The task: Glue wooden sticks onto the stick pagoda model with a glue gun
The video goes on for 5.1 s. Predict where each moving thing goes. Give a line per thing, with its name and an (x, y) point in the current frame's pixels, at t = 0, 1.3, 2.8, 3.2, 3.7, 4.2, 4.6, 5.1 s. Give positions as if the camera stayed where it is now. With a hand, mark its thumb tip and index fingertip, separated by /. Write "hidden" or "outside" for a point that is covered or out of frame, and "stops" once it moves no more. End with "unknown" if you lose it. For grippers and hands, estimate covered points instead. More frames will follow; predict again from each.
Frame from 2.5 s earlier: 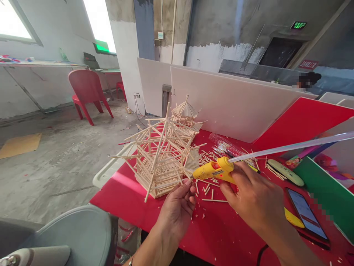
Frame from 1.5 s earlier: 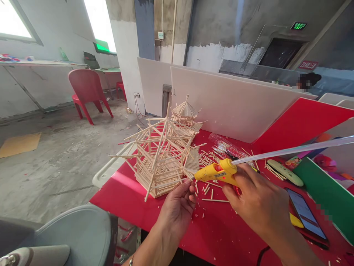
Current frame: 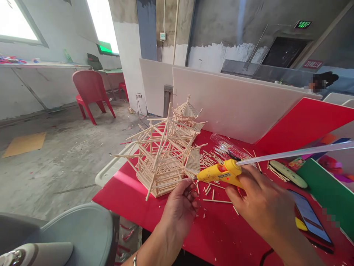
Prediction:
yellow hot glue gun: (223, 172) (223, 170) (219, 167) (219, 168) (218, 167) stops
left hand: (190, 180)/(188, 183) (189, 177)/(190, 181) (183, 174)/(197, 182) (184, 174)/(194, 183) (185, 174)/(197, 181) (186, 174)/(195, 183) (187, 173)/(198, 179) (187, 173)/(199, 179)
right hand: (235, 179)/(234, 172) (234, 177)/(234, 171) (230, 174)/(230, 166) (231, 174)/(230, 166) (230, 174)/(229, 166) (229, 174)/(228, 165) stops

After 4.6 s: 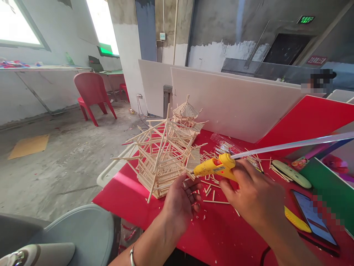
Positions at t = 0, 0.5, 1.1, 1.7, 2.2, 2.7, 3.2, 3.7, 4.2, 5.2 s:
yellow hot glue gun: (218, 166) (218, 166) (218, 166) (219, 166) (218, 166) (214, 163) (209, 162) (208, 164) (208, 166) (213, 171)
right hand: (230, 173)/(228, 164) (228, 173)/(229, 165) (229, 173)/(229, 165) (229, 173)/(229, 164) (228, 173)/(229, 165) (227, 171)/(224, 163) (222, 169)/(218, 164) (220, 170)/(218, 166) (218, 170)/(217, 165) (220, 176)/(225, 171)

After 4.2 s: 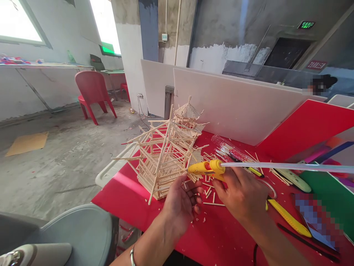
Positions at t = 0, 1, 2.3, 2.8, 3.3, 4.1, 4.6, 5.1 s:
yellow hot glue gun: (210, 168) (215, 173) (253, 221) (242, 225) stops
short wooden stick: hidden (185, 186) (195, 214) (197, 213) (195, 207) (198, 207) (197, 208) (194, 203)
short wooden stick: hidden hidden hidden hidden hidden hidden (216, 192) (207, 193)
left hand: (187, 176)/(200, 183) (186, 177)/(200, 184) (196, 217)/(195, 222) (201, 215)/(195, 216) (199, 213)/(195, 210) (204, 213)/(200, 212) (201, 214)/(196, 202) (199, 203)/(191, 201)
right hand: (220, 173)/(219, 167) (223, 178)/(227, 174) (244, 231)/(255, 226) (237, 235)/(250, 232) (195, 207)/(192, 209) (202, 199)/(199, 207) (216, 198)/(214, 210) (227, 200)/(225, 201)

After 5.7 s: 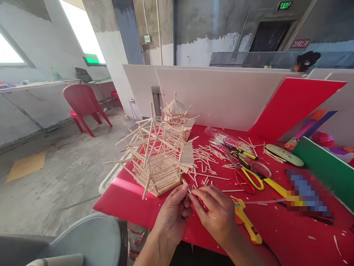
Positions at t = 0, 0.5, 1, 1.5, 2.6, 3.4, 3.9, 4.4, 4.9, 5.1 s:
short wooden stick: hidden hidden hidden hidden hidden hidden (180, 201) (179, 201) (182, 192) hidden
short wooden stick: (186, 185) (184, 179) (185, 177) (182, 174) (183, 176) (183, 173) (217, 178) hidden hidden hidden
thin wooden stick: hidden hidden hidden hidden hidden hidden hidden hidden (193, 187) (185, 186)
left hand: (189, 186)/(184, 190) (177, 177)/(180, 178) (179, 173)/(180, 175) (180, 173)/(178, 175) (178, 171)/(177, 173) (180, 170)/(178, 173) (175, 196)/(174, 199) (175, 193)/(174, 198) (182, 188)/(182, 190) (187, 189)/(184, 189)
right hand: (195, 195)/(193, 192) (192, 185)/(188, 184) (189, 181)/(187, 180) (187, 180)/(186, 180) (189, 181)/(188, 180) (187, 178)/(183, 179) (222, 179)/(226, 188) unknown

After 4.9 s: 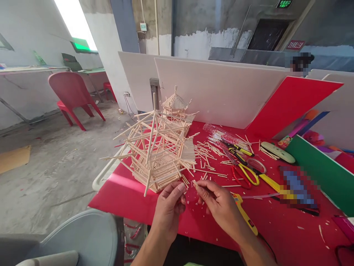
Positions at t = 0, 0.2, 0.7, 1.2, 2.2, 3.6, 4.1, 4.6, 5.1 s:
yellow hot glue gun: (237, 201) (237, 201) (237, 201) (237, 201) (237, 201) (231, 202) (245, 182) (212, 153) (196, 154)
thin wooden stick: (195, 183) (188, 182) (189, 174) (185, 169) stops
left hand: (185, 185)/(183, 186) (190, 186)/(186, 186) (183, 177)/(183, 180) (182, 168)/(180, 171) (180, 167)/(179, 169) (180, 165)/(176, 166) stops
right hand: (199, 188)/(194, 185) (194, 190)/(187, 185) (197, 185)/(195, 182) (191, 175)/(188, 175) (189, 173)/(188, 173) (240, 216)/(241, 209) (248, 200)/(243, 188) (209, 162)/(221, 156) (207, 159)/(208, 152)

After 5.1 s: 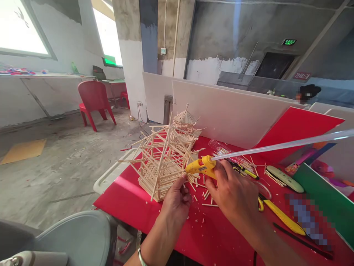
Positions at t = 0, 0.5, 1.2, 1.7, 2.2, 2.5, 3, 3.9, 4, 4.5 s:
yellow hot glue gun: (203, 166) (200, 167) (203, 167) (204, 169) (205, 169) (204, 169) (208, 173) (207, 171) (209, 173) (215, 178)
right hand: (212, 173)/(213, 167) (211, 173)/(211, 167) (215, 173)/(214, 168) (216, 175)/(214, 169) (218, 176)/(216, 169) (217, 176)/(215, 169) (219, 178)/(219, 173) (220, 178)/(218, 172) (222, 179)/(220, 174) (229, 185)/(225, 178)

